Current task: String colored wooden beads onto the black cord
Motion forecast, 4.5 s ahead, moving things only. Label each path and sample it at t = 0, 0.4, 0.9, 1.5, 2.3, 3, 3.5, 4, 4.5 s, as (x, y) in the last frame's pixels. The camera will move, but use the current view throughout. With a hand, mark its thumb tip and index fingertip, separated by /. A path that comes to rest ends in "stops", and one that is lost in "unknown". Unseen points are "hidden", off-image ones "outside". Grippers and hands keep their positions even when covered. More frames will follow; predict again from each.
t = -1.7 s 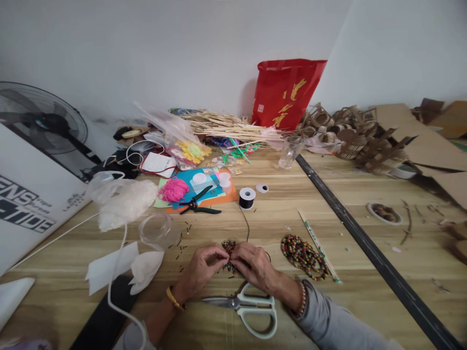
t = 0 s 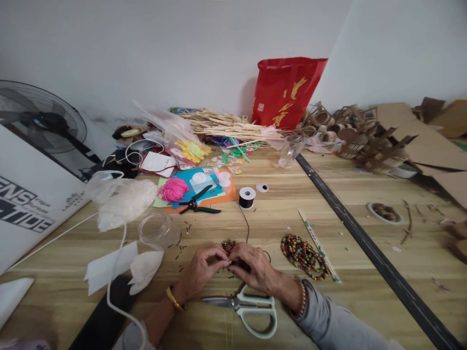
pile of loose colored wooden beads: (229, 252) (229, 252) (229, 252) (229, 252) (229, 252) (229, 252) (230, 255) (236, 259) (237, 266)
left hand: (230, 262)/(228, 266) (227, 258)/(224, 263) (225, 259)/(223, 263) (227, 262)/(225, 265) (226, 263)/(225, 267) (206, 240)/(212, 239) (229, 261)/(233, 239) (234, 272)/(239, 250) (234, 281)/(240, 256)
right hand: (230, 267)/(230, 265) (234, 271)/(233, 268) (238, 251)/(238, 252) (228, 266)/(231, 266) (228, 267)/(230, 269) (229, 263)/(231, 267) (232, 261)/(234, 264) (235, 253)/(238, 257) (238, 253)/(240, 258)

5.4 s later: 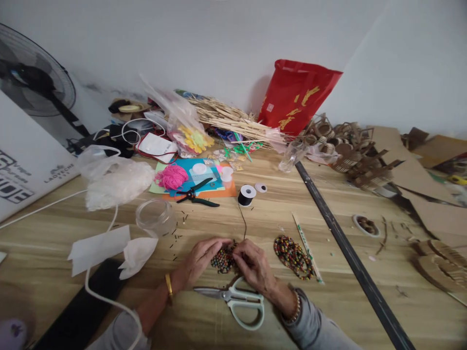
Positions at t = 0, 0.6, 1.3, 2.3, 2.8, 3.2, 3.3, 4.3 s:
left hand: (223, 243)/(233, 242) (222, 242)/(223, 246) (221, 247)/(225, 249) (218, 250)/(224, 250) (220, 249)/(223, 251) (218, 248)/(219, 251) (218, 248)/(219, 252) (223, 248)/(223, 252)

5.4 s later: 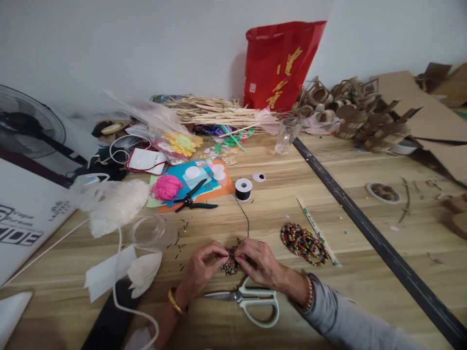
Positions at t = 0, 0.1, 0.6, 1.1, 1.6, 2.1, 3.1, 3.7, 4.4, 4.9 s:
left hand: (228, 259)/(228, 259) (227, 259)/(227, 259) (227, 260)/(228, 259) (228, 260)/(230, 260) (231, 262)/(230, 264) (232, 262)/(229, 266) (231, 260)/(228, 265) (219, 249)/(220, 253) (217, 254)/(220, 258) (223, 253)/(225, 256)

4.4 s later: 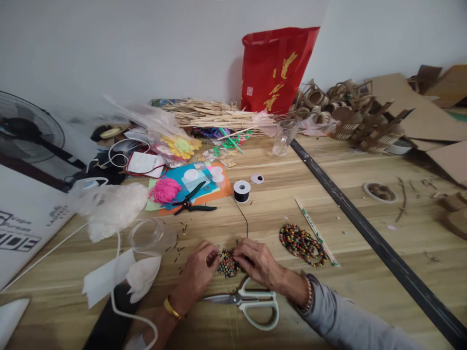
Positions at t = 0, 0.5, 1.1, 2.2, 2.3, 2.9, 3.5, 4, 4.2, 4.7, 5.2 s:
small wooden bead: hidden (224, 253) (226, 254) (229, 256) (229, 256) (229, 256) (230, 258) (230, 260) (230, 260) (230, 261) hidden
left hand: (216, 256)/(219, 260) (222, 255)/(224, 259) (225, 258)/(226, 258) (227, 260)/(227, 260) (227, 260)/(227, 260) (228, 261)/(228, 262) (228, 262)/(228, 262) (228, 263)/(228, 264) (229, 263)/(227, 265) (229, 263)/(227, 266) (225, 258)/(222, 258)
right hand: (236, 256)/(235, 261) (236, 257)/(236, 262) (235, 258)/(235, 263) (235, 259)/(235, 264) (235, 259)/(235, 264) (235, 260)/(235, 264) (235, 261)/(234, 264) (233, 264)/(233, 266) (233, 266)/(232, 266) (232, 266)/(232, 267) (237, 271)/(236, 272)

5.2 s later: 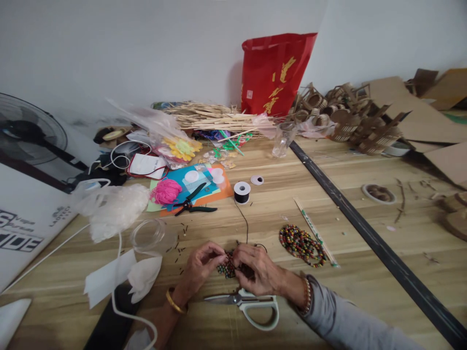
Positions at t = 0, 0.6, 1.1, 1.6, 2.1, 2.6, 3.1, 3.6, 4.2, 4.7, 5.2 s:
left hand: (226, 258)/(223, 258) (227, 259)/(223, 261) (226, 259)/(225, 260) (227, 260)/(227, 260) (224, 256)/(225, 261) (230, 265)/(228, 264) (229, 263)/(229, 269) (229, 262)/(228, 269) (227, 262)/(226, 269) (221, 263)/(220, 268) (216, 275)/(218, 274)
right hand: (237, 271)/(236, 272) (233, 268)/(233, 265) (235, 257)/(236, 261) (239, 248)/(241, 251) (251, 237)/(253, 243) (237, 261)/(237, 265) (232, 267)/(232, 267) (234, 264)/(231, 266) (235, 264)/(233, 267) (236, 259)/(235, 265) (237, 258)/(235, 262)

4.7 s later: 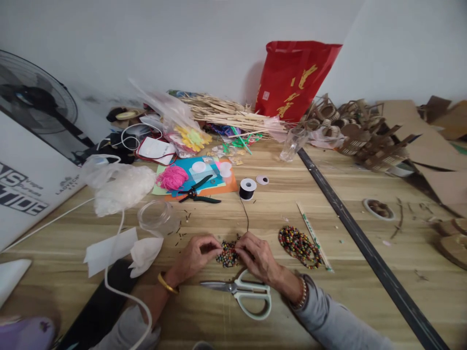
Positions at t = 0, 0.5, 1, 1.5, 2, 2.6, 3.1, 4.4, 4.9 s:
left hand: (222, 251)/(220, 256) (215, 261)/(218, 261) (221, 258)/(222, 261) (222, 264)/(224, 267) (223, 267)/(225, 266) (224, 260)/(225, 263) (224, 260)/(226, 263) (226, 252)/(225, 251) (227, 251)/(228, 252)

